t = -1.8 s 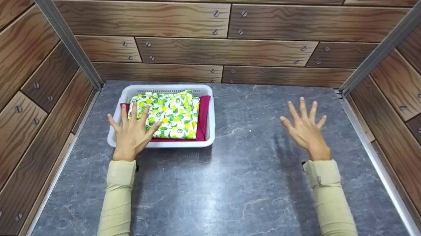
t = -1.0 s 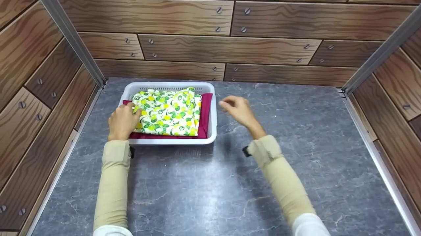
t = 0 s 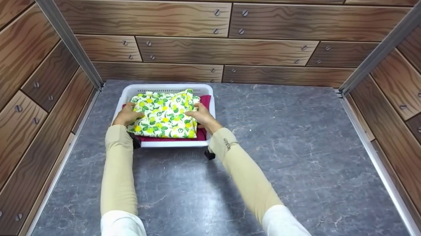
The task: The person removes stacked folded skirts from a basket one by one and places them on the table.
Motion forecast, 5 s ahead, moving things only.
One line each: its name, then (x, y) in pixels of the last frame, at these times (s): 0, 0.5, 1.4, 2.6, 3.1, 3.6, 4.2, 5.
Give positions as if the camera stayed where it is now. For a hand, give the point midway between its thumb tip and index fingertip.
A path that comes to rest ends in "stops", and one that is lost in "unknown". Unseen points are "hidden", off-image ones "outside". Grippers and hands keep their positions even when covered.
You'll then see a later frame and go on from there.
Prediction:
folded lemon-print skirt: (164, 115) (165, 115) (167, 111) (214, 104) (235, 110) (251, 112) (256, 122) (255, 124)
left hand: (147, 112) (154, 113) (156, 108) (199, 106) (221, 110) (237, 114) (238, 119) (230, 109)
right hand: (196, 113) (194, 116) (198, 114) (244, 110) (264, 116) (277, 119) (285, 121) (268, 115)

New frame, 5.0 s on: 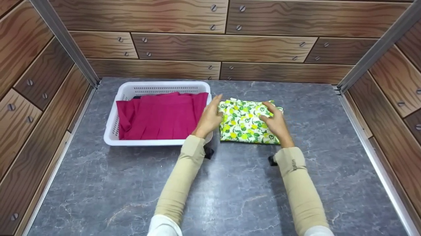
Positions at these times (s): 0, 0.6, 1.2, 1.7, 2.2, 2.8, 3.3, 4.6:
left hand: (227, 107) (206, 105) (185, 107) (168, 109) (151, 111) (142, 114) (137, 116) (145, 118)
right hand: (266, 113) (238, 108) (220, 106) (207, 111) (202, 112) (198, 115) (201, 116) (189, 126)

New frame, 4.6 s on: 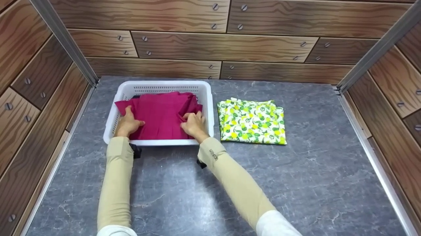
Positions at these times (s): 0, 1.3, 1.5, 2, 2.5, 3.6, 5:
folded magenta pleated skirt: (160, 116) (162, 116) (162, 116) (162, 116) (162, 112) (181, 102) (251, 132)
left hand: (145, 118) (149, 116) (156, 120) (156, 124) (154, 117) (172, 107) (238, 135)
right hand: (190, 126) (195, 111) (192, 107) (186, 125) (189, 118) (211, 108) (277, 142)

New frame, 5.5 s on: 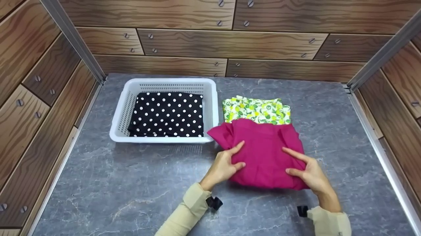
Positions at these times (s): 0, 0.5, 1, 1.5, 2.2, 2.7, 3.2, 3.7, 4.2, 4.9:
folded magenta pleated skirt: (262, 154) (261, 151) (259, 133) (261, 136) (260, 141) stops
left hand: (249, 154) (248, 150) (249, 134) (250, 137) (238, 143) (238, 145) (215, 123) (190, 116) (177, 112) (163, 109)
right hand: (287, 161) (286, 158) (285, 142) (287, 143) (288, 148) (297, 135) (260, 117) (237, 109) (221, 104) (202, 107)

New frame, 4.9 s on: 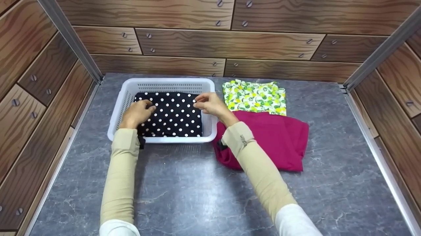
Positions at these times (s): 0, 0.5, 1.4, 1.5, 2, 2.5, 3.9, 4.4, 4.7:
left hand: (162, 109) (154, 108) (152, 107) (153, 109) stops
right hand: (201, 107) (197, 111) (195, 118) (195, 118) (193, 120) stops

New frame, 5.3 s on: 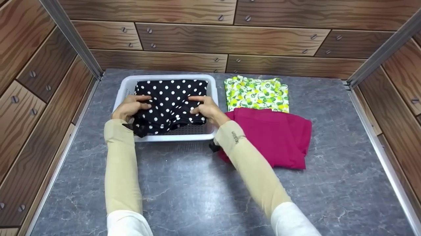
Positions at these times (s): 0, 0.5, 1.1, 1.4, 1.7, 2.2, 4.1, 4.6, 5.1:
folded black polka-dot skirt: (170, 106) (183, 97) (208, 96) (225, 99) (240, 103) (266, 109) (346, 144) (347, 154) (331, 141)
left hand: (160, 106) (168, 100) (191, 99) (206, 100) (219, 103) (244, 109) (324, 143) (331, 148) (316, 141)
right hand: (197, 109) (211, 102) (238, 103) (253, 107) (268, 112) (294, 120) (369, 150) (376, 156) (355, 142)

